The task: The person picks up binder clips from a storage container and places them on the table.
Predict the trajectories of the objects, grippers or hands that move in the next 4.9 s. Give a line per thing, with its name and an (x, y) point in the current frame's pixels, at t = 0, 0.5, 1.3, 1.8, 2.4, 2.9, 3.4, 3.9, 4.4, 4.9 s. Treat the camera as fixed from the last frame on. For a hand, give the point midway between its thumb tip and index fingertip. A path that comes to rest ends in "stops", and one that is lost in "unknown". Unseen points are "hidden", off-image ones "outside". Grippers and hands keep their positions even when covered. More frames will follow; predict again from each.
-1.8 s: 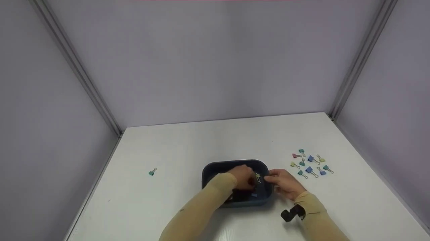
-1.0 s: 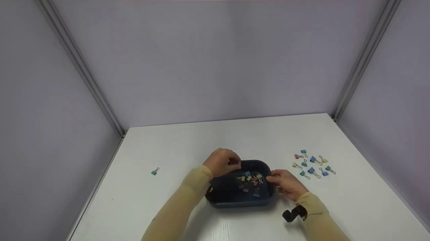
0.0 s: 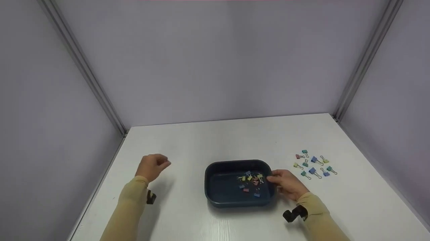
left hand: (169, 162) (142, 171) (143, 179) (143, 167) (186, 153) (220, 157) (241, 160) (250, 167) (257, 184) (257, 196)

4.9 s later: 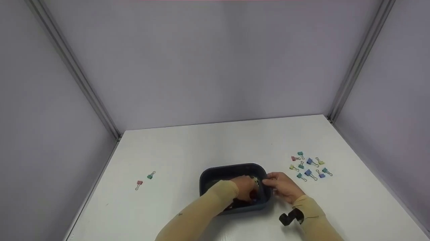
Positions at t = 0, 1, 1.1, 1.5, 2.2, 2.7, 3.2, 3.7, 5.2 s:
left hand: (254, 200) (257, 197) (258, 195) (258, 184) (229, 170) (199, 165) (178, 170) (154, 178) (141, 184)

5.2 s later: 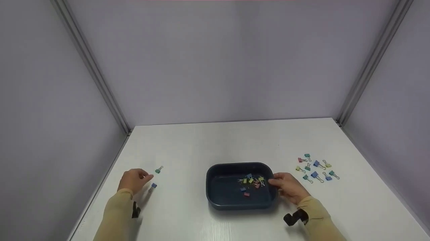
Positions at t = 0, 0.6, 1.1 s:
left hand: (149, 177) (182, 163) (209, 157)

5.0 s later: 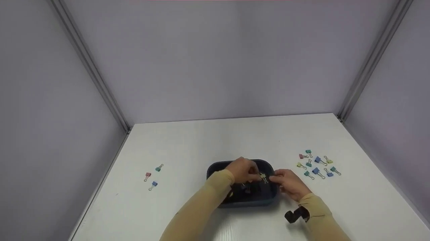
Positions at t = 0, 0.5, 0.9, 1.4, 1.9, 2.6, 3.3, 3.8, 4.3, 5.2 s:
left hand: (258, 178) (238, 169) (217, 165) (185, 170) (151, 180) (139, 188) (146, 175) (178, 161) (206, 156) (241, 162)

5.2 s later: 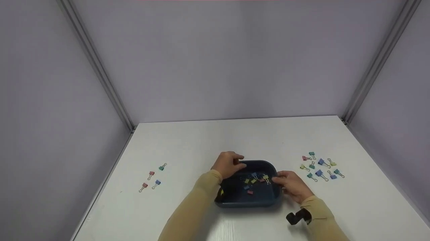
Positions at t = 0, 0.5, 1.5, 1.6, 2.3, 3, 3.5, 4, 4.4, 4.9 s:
yellow binder clip: (253, 181) (253, 181) (254, 181) (254, 181) (256, 179) (242, 164) (209, 155) (185, 163) (175, 169) (168, 174)
left hand: (244, 163) (249, 171) (253, 182) (253, 182) (254, 181) (242, 165) (210, 156) (186, 164) (175, 170) (167, 175)

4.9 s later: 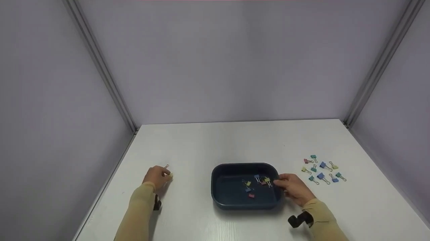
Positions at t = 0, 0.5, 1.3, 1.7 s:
left hand: (170, 176) (166, 173) (189, 162) (203, 158)

